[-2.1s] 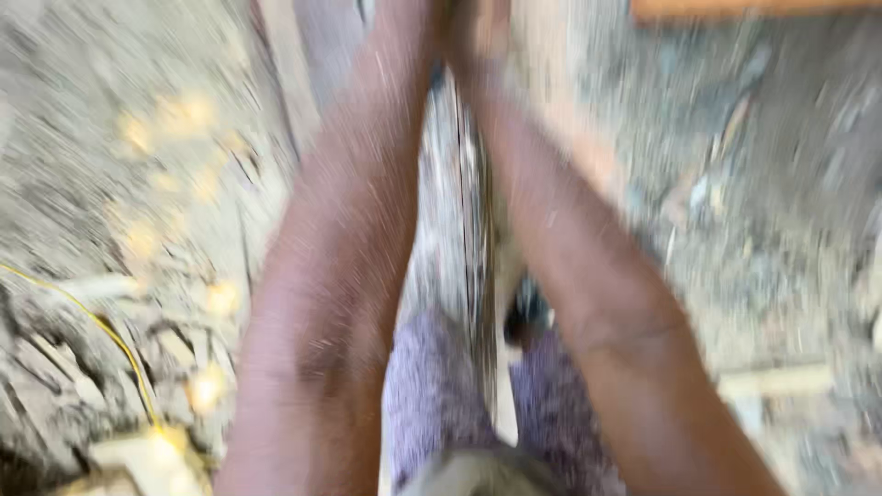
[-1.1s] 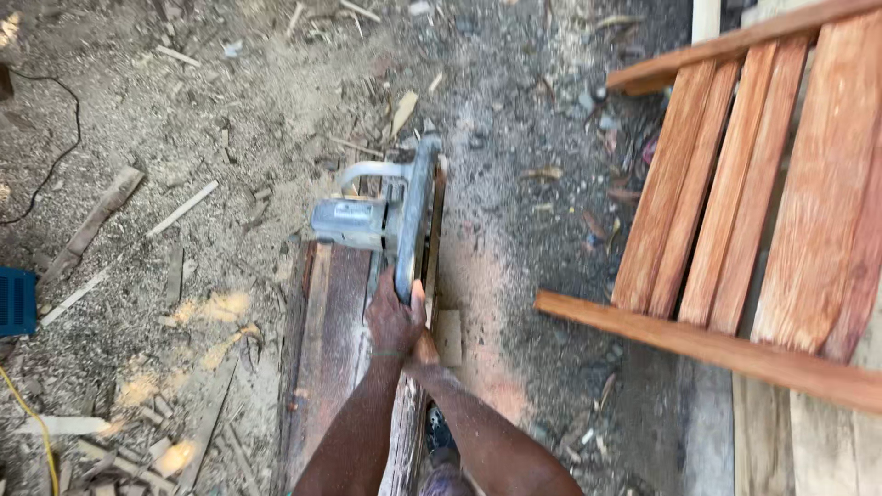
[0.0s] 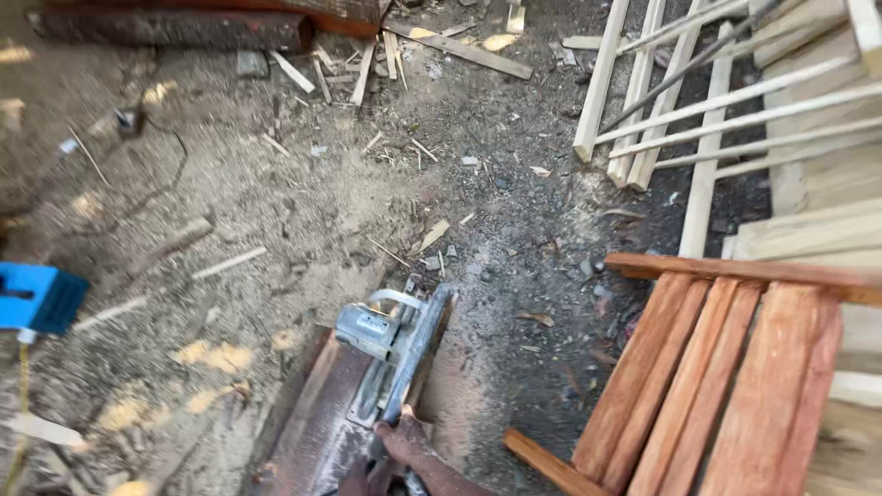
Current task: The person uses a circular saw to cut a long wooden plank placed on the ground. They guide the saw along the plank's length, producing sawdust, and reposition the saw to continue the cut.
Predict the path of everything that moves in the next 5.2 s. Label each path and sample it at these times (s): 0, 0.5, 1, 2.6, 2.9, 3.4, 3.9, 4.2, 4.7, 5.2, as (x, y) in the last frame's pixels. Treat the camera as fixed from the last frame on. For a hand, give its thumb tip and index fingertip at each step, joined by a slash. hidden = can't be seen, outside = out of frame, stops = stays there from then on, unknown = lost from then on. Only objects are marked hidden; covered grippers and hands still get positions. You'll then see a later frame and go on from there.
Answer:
grey circular saw: (400, 344) (394, 344) (398, 343) (391, 336) (394, 327) (393, 342) (379, 355) (384, 344) (388, 337) (387, 330)
left hand: (377, 432)/(369, 435) (313, 429)/(310, 431) outside outside outside outside outside outside outside outside
right hand: (377, 421)/(393, 421) (358, 436)/(377, 441) (367, 428)/(378, 431) (363, 453)/(376, 465) (376, 445)/(369, 417) (366, 401)/(373, 392) (360, 394)/(365, 392) (380, 389)/(382, 391) (378, 393)/(382, 393) (396, 344)/(397, 363)

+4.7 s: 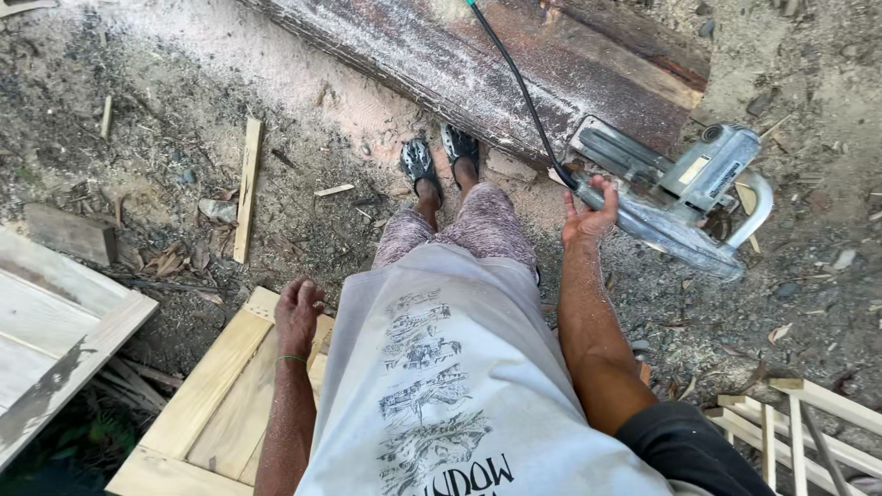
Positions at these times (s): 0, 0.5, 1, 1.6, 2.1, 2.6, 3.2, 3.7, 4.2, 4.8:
grey circular saw: (682, 200) (686, 193) (671, 185) (534, 127) (330, 15) outside outside outside outside outside
left hand: (310, 285)/(310, 280) (315, 292)/(318, 288) (309, 269)/(314, 270) (250, 249)/(261, 249) (21, 218)/(45, 223) outside outside outside unknown
right hand: (610, 180)/(603, 178) (662, 199)/(637, 199) (704, 213)/(683, 211) (571, 107)/(554, 98) outside outside outside outside outside outside

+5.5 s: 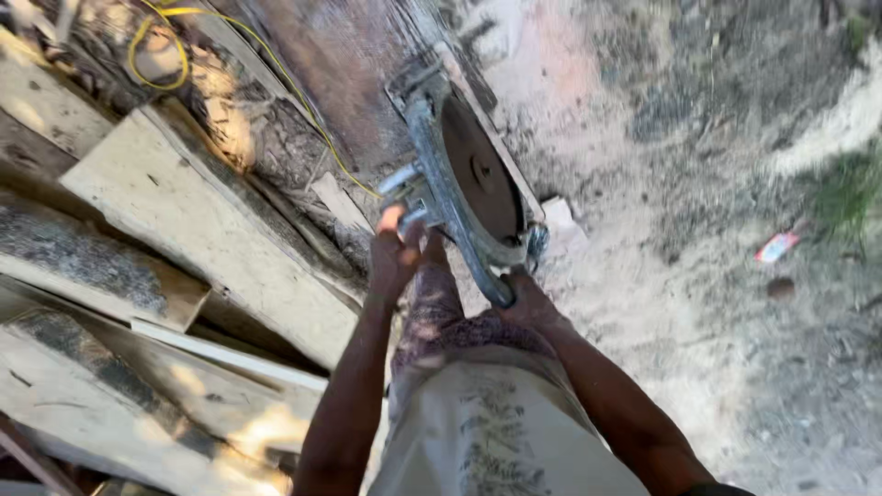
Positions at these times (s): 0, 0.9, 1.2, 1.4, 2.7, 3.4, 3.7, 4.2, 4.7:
grey circular saw: (452, 179) (375, 116) (383, 97) (389, 92) (363, 45) (403, 138) (397, 156) (408, 150) (401, 146)
left hand: (415, 220)/(405, 204) (405, 232)/(385, 198) (379, 176)/(349, 136) (416, 143)/(369, 86) (428, 161)/(394, 134) (467, 209)/(462, 212) (446, 249)/(442, 217) (459, 205)/(450, 201) (441, 241)/(444, 220)
right hand: (486, 305)/(494, 292) outside/(406, 12) outside outside outside (421, 125)/(459, 135) (425, 152)/(457, 165) (426, 161)/(455, 176) (423, 152)/(457, 164)

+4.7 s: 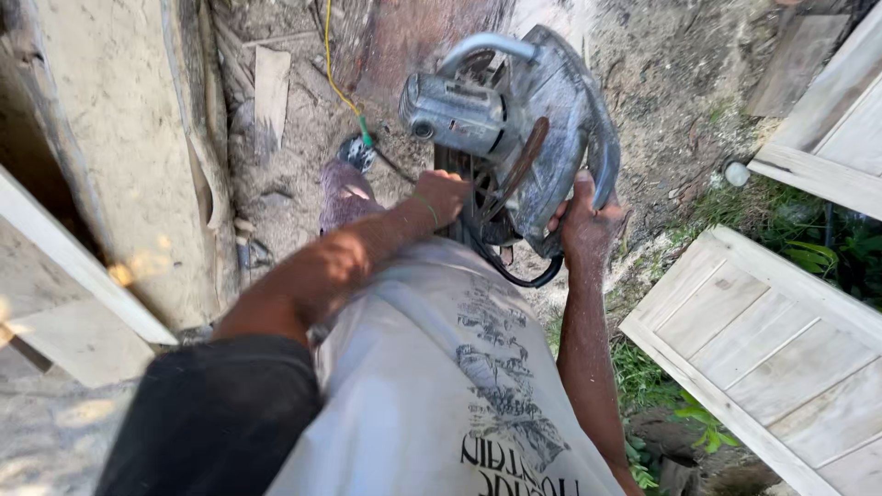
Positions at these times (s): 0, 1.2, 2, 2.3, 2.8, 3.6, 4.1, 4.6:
grey circular saw: (517, 135) (543, 94) (552, 73) (558, 68) (562, 93) (592, 164) (558, 145) (537, 137)
left hand: (457, 213)/(463, 198) (536, 68)/(522, 84) (542, 71)/(522, 79) (541, 88)/(539, 82) (551, 117)/(535, 118) (443, 253)/(416, 228) (520, 53)/(528, 5) (529, 57)/(534, 26)
right hand: (582, 171)/(576, 190) (641, 27)/(619, 85) outside/(644, 68) outside/(663, 57) (668, 2)/(632, 67) (642, 106)/(621, 128) (635, 122)/(617, 138) (591, 172)/(588, 178)

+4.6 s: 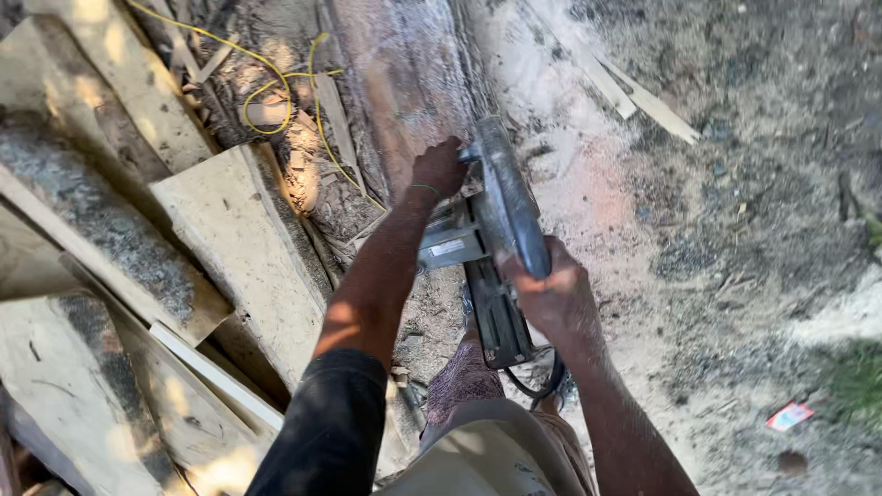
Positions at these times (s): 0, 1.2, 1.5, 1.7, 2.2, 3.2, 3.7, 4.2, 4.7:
grey circular saw: (485, 234) (544, 287) (529, 297) (535, 313) (541, 299) (533, 282) (529, 274) (522, 264) (523, 250)
left hand: (468, 167)/(458, 143) (525, 270)/(513, 249) (502, 289)/(494, 269) (509, 308)/(503, 286) (508, 284)/(507, 269) (509, 256)/(501, 244) (506, 251)/(496, 238) (491, 242)/(486, 228) (490, 234)/(485, 215)
right hand: (501, 258)/(524, 255) (558, 403)/(568, 383) (545, 400)/(555, 380) (548, 397)/(560, 377) (552, 390)/(568, 374) (549, 365)/(563, 353) (545, 358)/(557, 346) (538, 349)/(550, 335) (535, 340)/(548, 324)

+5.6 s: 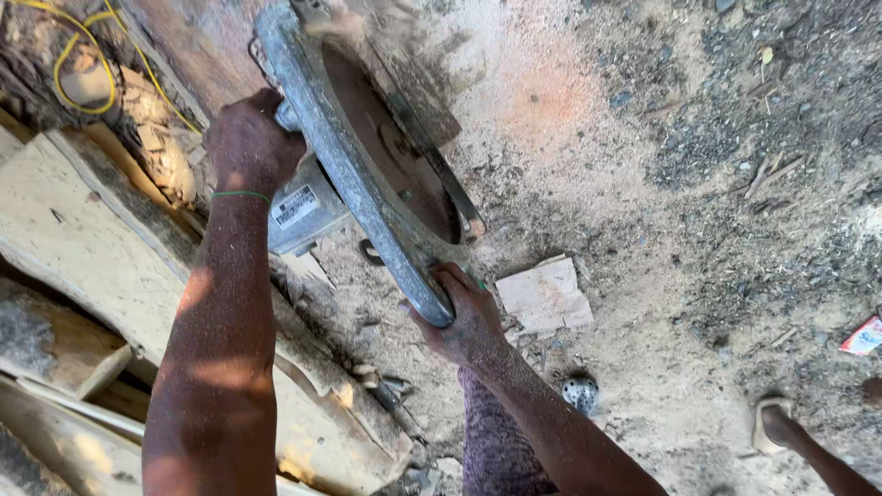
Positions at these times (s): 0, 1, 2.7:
grey circular saw: (358, 158) (309, 107) (314, 78)
left hand: (299, 133)/(286, 101) (267, 70)/(239, 42) unknown
right hand: (405, 309)/(427, 275) (359, 262)/(383, 230) (357, 237)/(383, 220)

